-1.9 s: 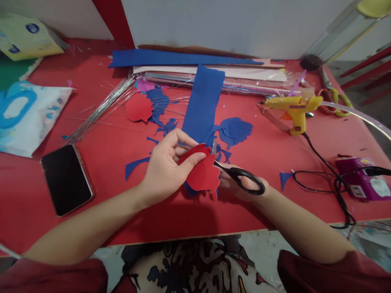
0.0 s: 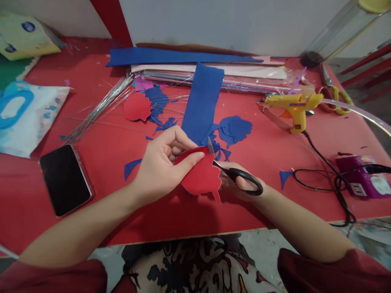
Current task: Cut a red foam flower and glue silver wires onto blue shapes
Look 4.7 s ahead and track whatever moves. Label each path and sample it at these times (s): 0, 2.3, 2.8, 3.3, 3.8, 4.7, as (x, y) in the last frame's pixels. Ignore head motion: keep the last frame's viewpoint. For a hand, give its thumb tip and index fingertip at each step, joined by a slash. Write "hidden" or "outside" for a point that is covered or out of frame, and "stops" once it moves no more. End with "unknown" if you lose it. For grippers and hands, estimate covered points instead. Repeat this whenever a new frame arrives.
black-handled scissors: (230, 171) (223, 177) (229, 177) (230, 181) (232, 185) (232, 187)
red flower cutout backed with blue foam: (200, 173) (193, 175) (201, 176) (207, 177) (209, 179) (207, 176)
left hand: (205, 153)/(191, 153) (200, 159)/(193, 155) (208, 158)/(195, 156) (212, 157)/(192, 158) (212, 159)/(192, 160) (212, 157)/(201, 158)
right hand: (239, 182)/(199, 179) (229, 188)/(202, 183) (239, 189)/(191, 168) unknown

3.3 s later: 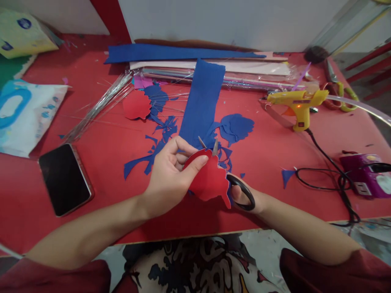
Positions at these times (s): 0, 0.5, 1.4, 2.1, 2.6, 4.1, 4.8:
black-handled scissors: (232, 181) (234, 185) (234, 188) (232, 187) (231, 186) (229, 173) (233, 159)
red flower cutout backed with blue foam: (208, 177) (209, 179) (207, 176) (205, 175) (203, 173) (197, 180) (179, 164)
left hand: (213, 157)/(191, 157) (212, 158)/(192, 159) (213, 157)/(201, 158) (211, 155)/(202, 154) (209, 154)/(199, 152) (210, 163)/(202, 161) (190, 147)/(181, 132)

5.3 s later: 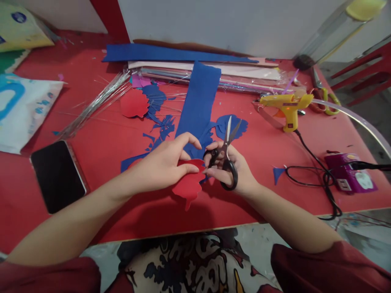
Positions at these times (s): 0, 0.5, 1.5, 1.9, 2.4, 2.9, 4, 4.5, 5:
black-handled scissors: (225, 155) (228, 153) (219, 163) (218, 169) (217, 169) (217, 168) (213, 170) (210, 172) (212, 166)
red flower cutout backed with blue foam: (189, 180) (197, 176) (189, 153) (191, 158) (190, 159) (189, 159) (182, 159) (178, 159) (184, 152)
left hand: (200, 167)/(201, 153) (203, 164)/(205, 146) (188, 144)/(204, 142) (185, 149)/(207, 152) (183, 150)/(208, 155) (185, 151)/(207, 155) (178, 151)/(201, 156) (175, 152)/(197, 160) (184, 145)/(199, 146)
right hand: (205, 172)/(208, 150) (208, 163)/(216, 148) (215, 179)/(200, 153) (216, 186)/(197, 162) (218, 185)/(199, 163) (219, 183)/(200, 164) (214, 186)/(196, 170) (211, 187)/(192, 173) (213, 176)/(196, 164)

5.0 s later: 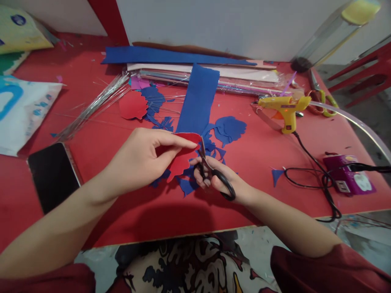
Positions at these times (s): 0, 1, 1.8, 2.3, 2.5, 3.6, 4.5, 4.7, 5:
black-handled scissors: (210, 168) (226, 157) (217, 171) (216, 173) (216, 174) (221, 177) (223, 173) stops
red flower cutout backed with blue foam: (182, 155) (198, 164) (190, 165) (187, 170) (187, 171) (190, 177) (197, 173) (200, 172) (202, 173)
left hand: (182, 147)/(197, 149) (192, 156)/(202, 157) (187, 147)/(198, 148) (186, 150)/(197, 154) (186, 151)/(198, 156) (189, 160)/(205, 162) (195, 156)/(207, 155) (198, 157)/(208, 154) (201, 157)/(208, 153)
right hand: (211, 179)/(194, 166) (206, 166)/(213, 151) (209, 183)/(200, 169) (213, 188)/(200, 174) (214, 189)/(202, 175) (220, 193)/(200, 181) (220, 182)/(209, 181) (221, 180)/(203, 178) (222, 179)/(194, 164)

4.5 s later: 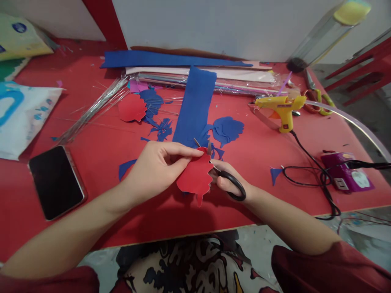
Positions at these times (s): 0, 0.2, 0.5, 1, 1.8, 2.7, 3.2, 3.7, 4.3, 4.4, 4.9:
red flower cutout backed with blue foam: (195, 173) (198, 172) (200, 172) (204, 173) stops
left hand: (193, 157)/(205, 155) (196, 157)/(206, 154) (199, 158)/(205, 153) (203, 160)/(210, 153) (203, 162)/(206, 151) stops
right hand: (217, 181)/(207, 181) (218, 179)/(201, 178) (219, 178)/(193, 164) (219, 174)/(197, 167) (211, 177)/(196, 167) (215, 175)/(195, 168) (211, 178)/(194, 168) (209, 177)/(200, 170) stops

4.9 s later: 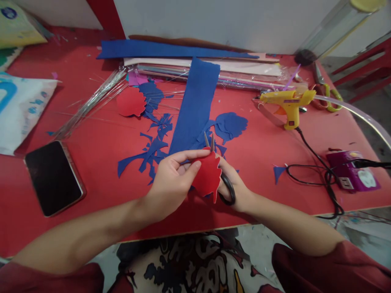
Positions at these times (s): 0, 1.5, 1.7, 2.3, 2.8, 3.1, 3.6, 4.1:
black-handled scissors: (222, 175) (230, 146) (223, 150) (225, 148) (227, 151) (218, 169) (221, 164) (235, 156)
red flower cutout backed with blue foam: (205, 173) (201, 168) (202, 171) (201, 169) (193, 163) (182, 166) (194, 181) (201, 168)
left hand: (206, 162)/(209, 152) (193, 155)/(204, 152) (194, 160)/(206, 160) (192, 157)/(205, 157) (184, 151)/(199, 158) (177, 147)/(192, 156) (192, 165)/(207, 174) (194, 161)/(207, 166)
right hand: (209, 177)/(201, 169) (211, 151)/(217, 136) (209, 160)/(214, 143) (209, 157)/(218, 140) (208, 160)/(212, 144) (208, 181)/(201, 165) (199, 175)/(209, 158) (208, 162)/(223, 152)

